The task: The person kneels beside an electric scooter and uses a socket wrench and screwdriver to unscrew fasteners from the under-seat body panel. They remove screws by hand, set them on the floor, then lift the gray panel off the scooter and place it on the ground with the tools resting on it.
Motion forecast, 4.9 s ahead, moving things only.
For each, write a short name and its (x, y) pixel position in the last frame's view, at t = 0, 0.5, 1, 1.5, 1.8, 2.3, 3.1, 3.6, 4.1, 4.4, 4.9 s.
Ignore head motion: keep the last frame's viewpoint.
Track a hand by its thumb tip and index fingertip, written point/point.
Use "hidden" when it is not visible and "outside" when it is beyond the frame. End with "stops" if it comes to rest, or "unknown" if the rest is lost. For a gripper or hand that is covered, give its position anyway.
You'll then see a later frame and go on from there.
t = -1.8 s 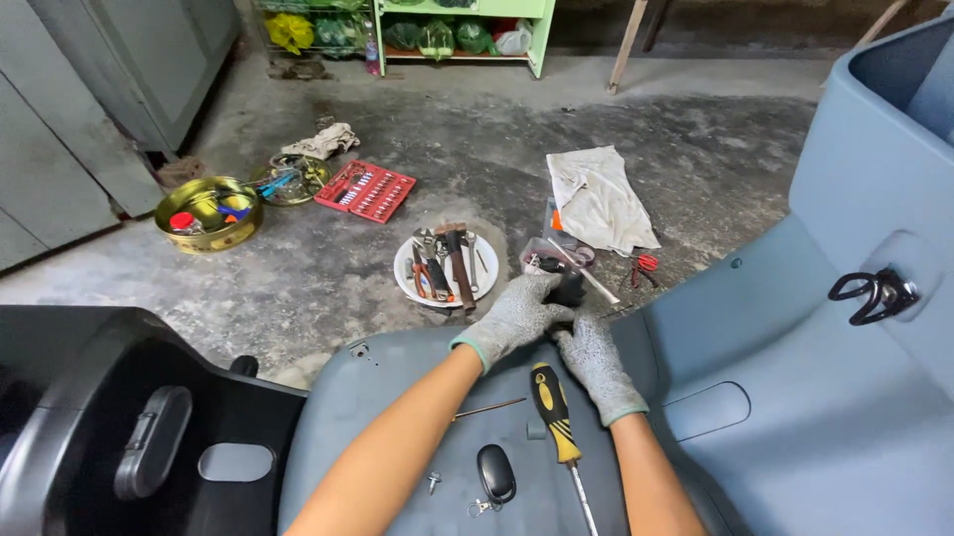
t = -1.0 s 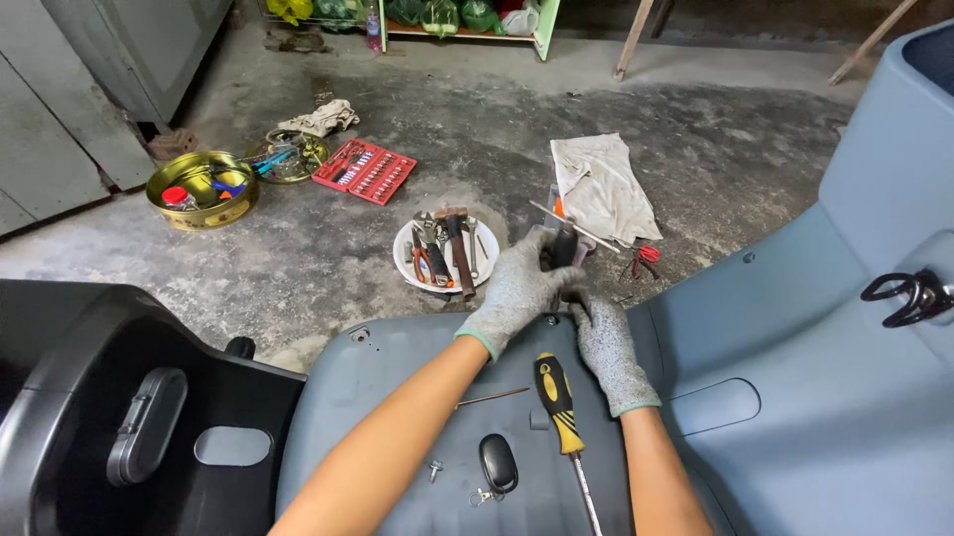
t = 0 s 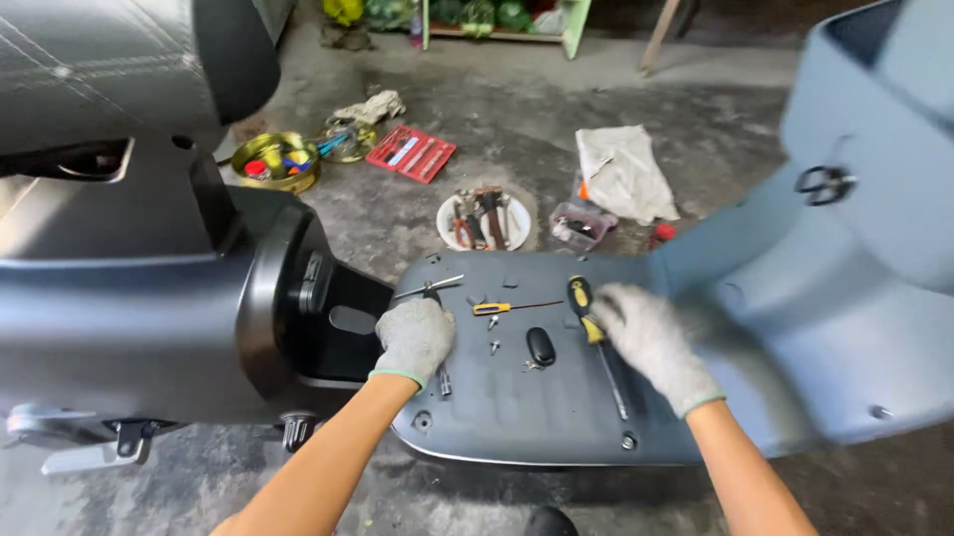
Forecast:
T-handle socket wrench with black grip: (434, 302) (452, 325) (452, 325) (452, 325) (452, 325) (452, 325) (452, 325) (452, 325) (445, 319) stops
left hand: (449, 312)/(432, 329) (377, 403)/(394, 392) (389, 437)/(398, 413) (387, 435)/(396, 412) (385, 432)/(394, 414) (401, 365)/(408, 363) (408, 382)/(406, 359) (403, 386)/(403, 364) (401, 382)/(400, 361) stops
right hand: (601, 301)/(609, 290) (568, 472)/(584, 422) (473, 482)/(472, 405) (454, 456)/(428, 425) (445, 479)/(423, 426) (447, 472)/(426, 422) (618, 490)/(610, 496) (600, 464)/(596, 460) (595, 457)/(585, 466) (593, 452)/(583, 468) (590, 448)/(581, 458)

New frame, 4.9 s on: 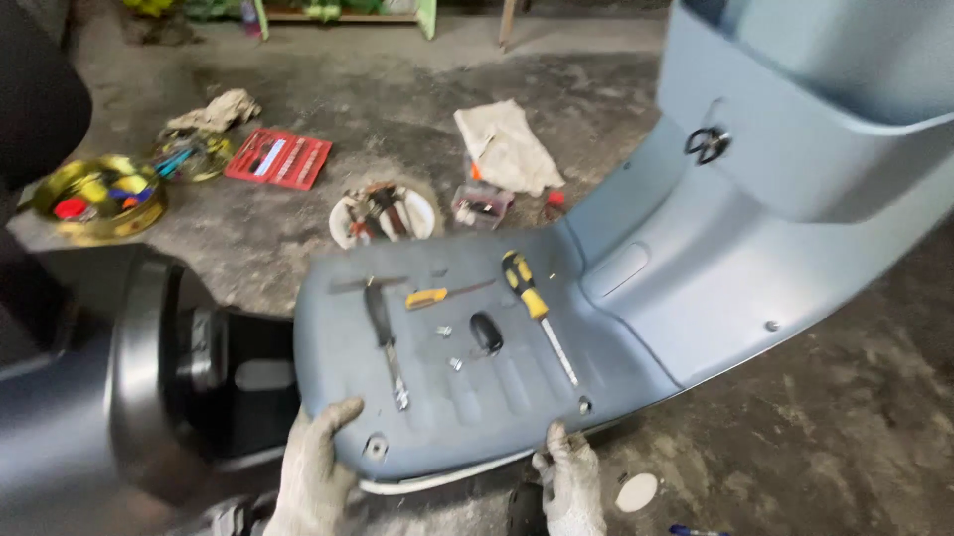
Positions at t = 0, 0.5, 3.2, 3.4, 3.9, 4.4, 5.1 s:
T-handle socket wrench with black grip: (382, 323) (380, 326) (713, 457) (806, 438) (921, 406) outside outside
gray scooter floorboard panel: (471, 342) (467, 351) (832, 514) (926, 529) outside outside outside
left hand: (354, 406)/(344, 382) (346, 413)/(335, 387) outside/(665, 491) (771, 513)/(750, 474) (844, 419)/(817, 423) (731, 523)/(724, 508) outside
right hand: (559, 419)/(550, 431) (556, 427)/(547, 437) outside outside outside outside outside

